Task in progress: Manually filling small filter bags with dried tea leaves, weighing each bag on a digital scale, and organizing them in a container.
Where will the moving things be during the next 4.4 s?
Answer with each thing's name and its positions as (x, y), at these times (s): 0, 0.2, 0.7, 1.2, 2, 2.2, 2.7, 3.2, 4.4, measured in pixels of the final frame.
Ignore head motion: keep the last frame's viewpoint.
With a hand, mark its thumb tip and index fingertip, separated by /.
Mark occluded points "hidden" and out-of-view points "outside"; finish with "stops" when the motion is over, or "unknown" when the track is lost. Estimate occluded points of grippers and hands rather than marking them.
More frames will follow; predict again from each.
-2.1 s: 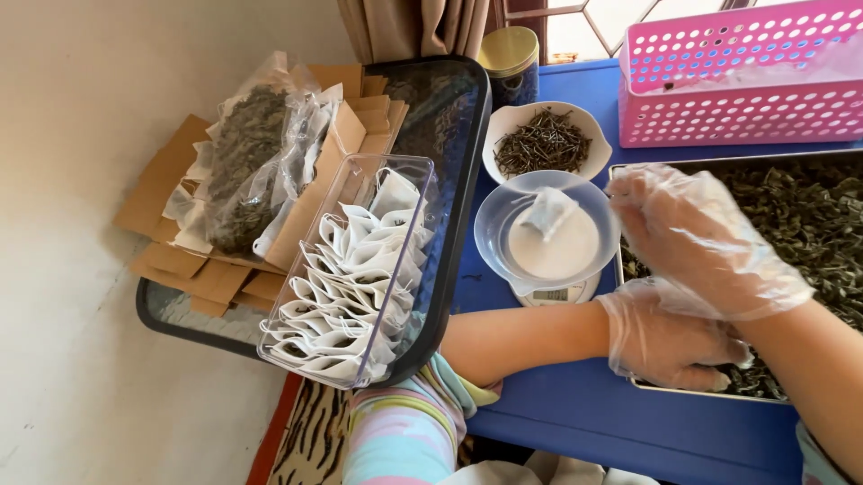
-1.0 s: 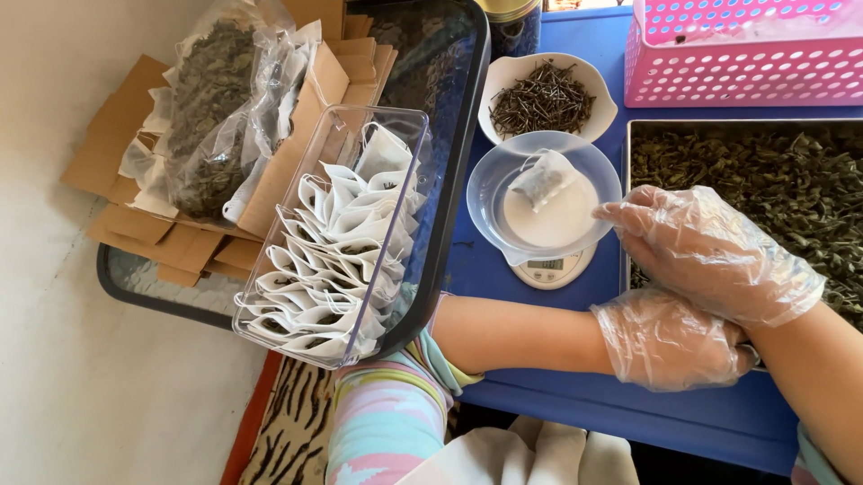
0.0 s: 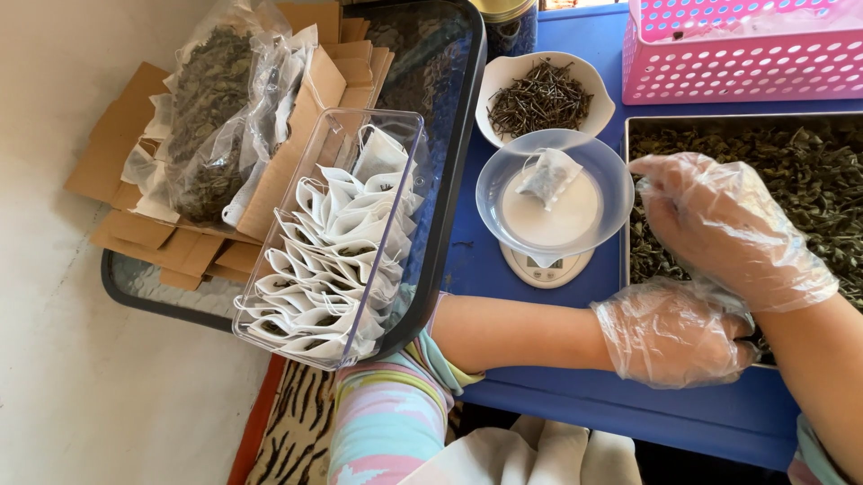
white filter bag with tea leaves: (549, 176) (549, 176) (549, 176) (549, 176) (580, 164) (589, 160) (731, 211) (749, 222) (738, 235)
left hand: (739, 349)/(731, 344) (739, 354)/(732, 343) (740, 356)/(728, 341) (731, 356)/(719, 348) (738, 354)/(747, 349) (742, 356)/(724, 338) (761, 264)/(791, 232) (744, 252)/(762, 248) (756, 248)/(760, 238)
right hand: (659, 191)/(634, 166) (671, 185)/(662, 149) (676, 188)/(661, 154) (631, 182)/(617, 163) (555, 193)/(554, 197) (599, 194)/(587, 182) (741, 266)/(753, 240) (804, 240)/(862, 195) (774, 239)/(785, 221)

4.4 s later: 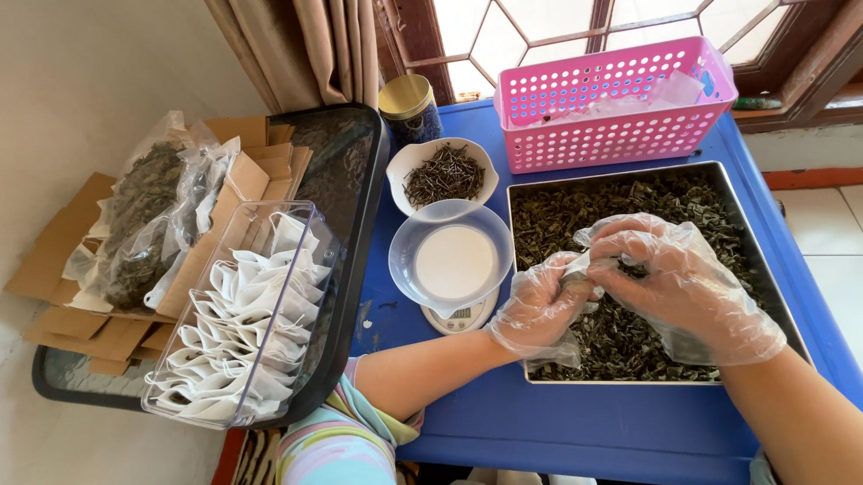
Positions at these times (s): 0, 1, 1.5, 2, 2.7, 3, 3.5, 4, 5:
white filter bag with tea leaves: (578, 271) (577, 272) (582, 277) (570, 277) (570, 278) (577, 279) (593, 270) (607, 241) (467, 234)
left hand: (588, 279)/(597, 271) (587, 280)/(597, 260) (587, 279)/(596, 272) (589, 286)/(590, 271) (590, 284)/(598, 286) (592, 286)/(598, 288) (597, 304)/(590, 317) (622, 372)/(627, 354) (616, 389)/(623, 364)
right hand: (590, 271)/(594, 256) (599, 261)/(600, 262) (611, 252)/(606, 259) (591, 280)/(589, 267) (591, 275)/(592, 272) (594, 272)/(596, 270) (618, 246)/(615, 242) (632, 226)/(628, 225) (548, 271)/(570, 290)

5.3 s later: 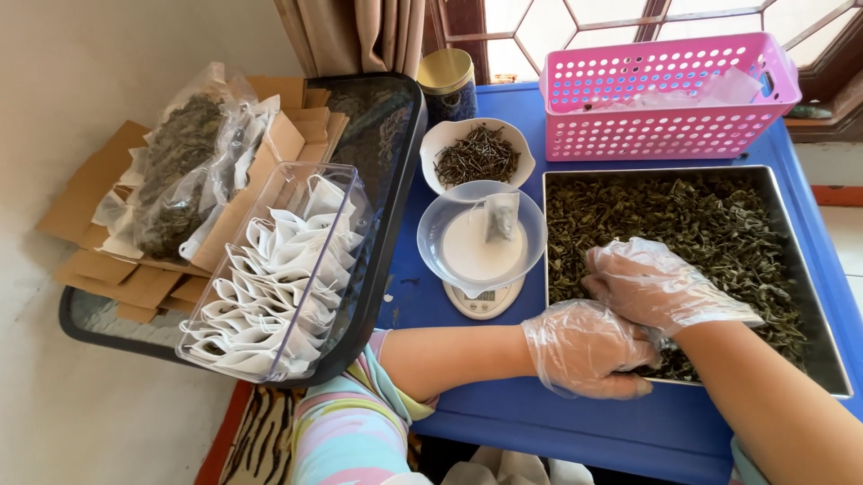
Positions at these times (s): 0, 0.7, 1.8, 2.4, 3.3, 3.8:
left hand: (646, 386)/(653, 362) (647, 386)/(652, 363) (649, 382)/(650, 364) (650, 384)/(630, 365) (635, 391)/(665, 373) (644, 387)/(645, 372)
right hand: (592, 280)/(614, 287) (596, 284)/(619, 292) (596, 263)/(612, 301) (643, 217)/(612, 181) (593, 114)/(597, 116) (644, 55)/(642, 41)

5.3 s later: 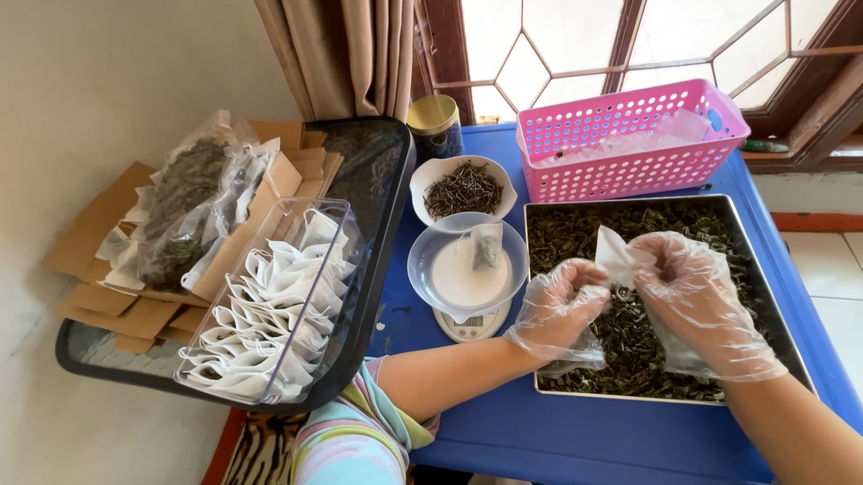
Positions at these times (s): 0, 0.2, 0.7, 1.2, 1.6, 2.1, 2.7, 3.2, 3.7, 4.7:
white filter bag: (615, 257) (605, 261) (613, 257) (612, 255) (614, 253) (606, 255) (603, 264) (592, 270) (590, 278) (595, 282)
left hand: (606, 293)/(607, 279) (602, 292)/(600, 257) (605, 285)/(610, 276) (602, 280)/(597, 268) (603, 280)/(603, 278) (603, 281)/(595, 287) (608, 284)/(596, 288) (605, 289)/(604, 291) (606, 284)/(593, 298) (620, 307)/(613, 308)
right hand: (637, 267)/(627, 257) (621, 274)/(613, 262) (613, 283)/(600, 265) (613, 287)/(606, 270) (614, 286)/(608, 271) (608, 295)/(600, 269) (621, 289)/(613, 264) (605, 300)/(593, 274) (613, 289)/(599, 280) (636, 306)/(628, 296)

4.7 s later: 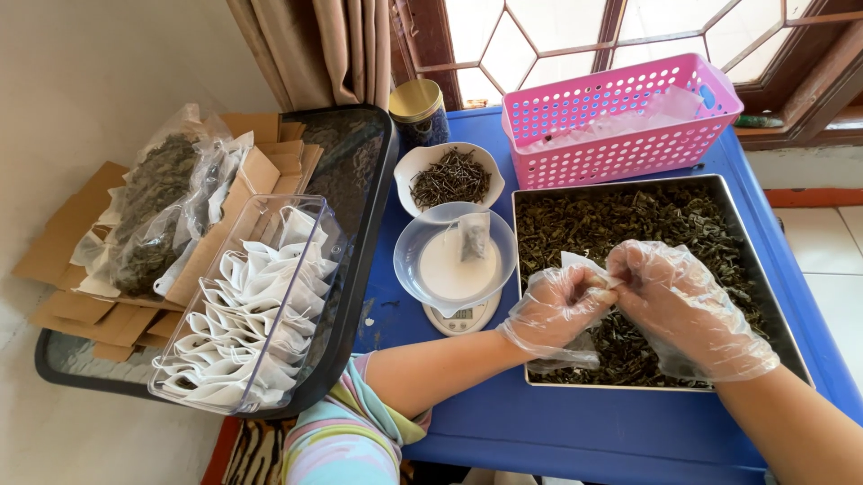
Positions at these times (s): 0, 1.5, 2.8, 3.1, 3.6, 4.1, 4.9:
white filter bag: (585, 269) (605, 325) (600, 318) (598, 316) (594, 303) (592, 298) (589, 298)
pinch of dried tea leaves: hidden hidden (602, 283) (610, 257) (614, 277) (601, 288) (602, 276)
left hand: (611, 295)/(604, 297) (615, 325)/(601, 313) (603, 322)/(596, 320) (598, 327)/(590, 320) (585, 302)/(578, 301) (601, 304)/(586, 299) (598, 307)/(598, 297)
right hand: (628, 293)/(619, 283) (588, 313)/(601, 320) (604, 288)/(595, 279) (615, 262)/(613, 251) (626, 270)/(610, 266) (616, 282)/(605, 275) (614, 287)/(609, 274)

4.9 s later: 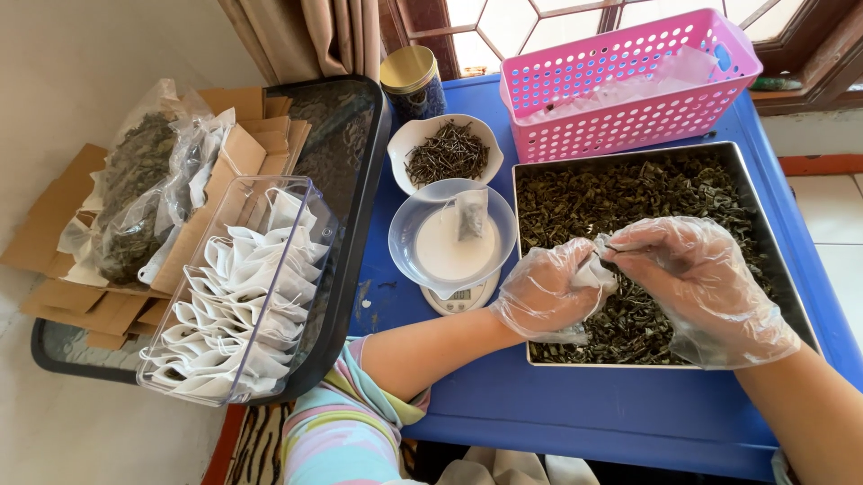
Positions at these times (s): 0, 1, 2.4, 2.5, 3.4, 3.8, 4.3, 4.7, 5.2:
pinch of dried tea leaves: (607, 251) (599, 270) hidden hidden hidden hidden hidden hidden hidden
pinch of dried tea leaves: hidden hidden hidden hidden (614, 236) (611, 250) (609, 256) (598, 261) hidden
left hand: (602, 283)/(601, 272) (593, 287)/(596, 271) (591, 280)/(591, 282) (600, 287)/(598, 273) (595, 284)/(587, 283) (599, 282)/(593, 281) stops
right hand: (619, 262)/(614, 248) (609, 272)/(595, 253) (614, 271)/(596, 244) (588, 301)/(580, 255) (629, 236)/(617, 226) (621, 257)/(614, 238) (619, 263)/(606, 248) (623, 267)/(617, 253) (629, 260)/(616, 260)

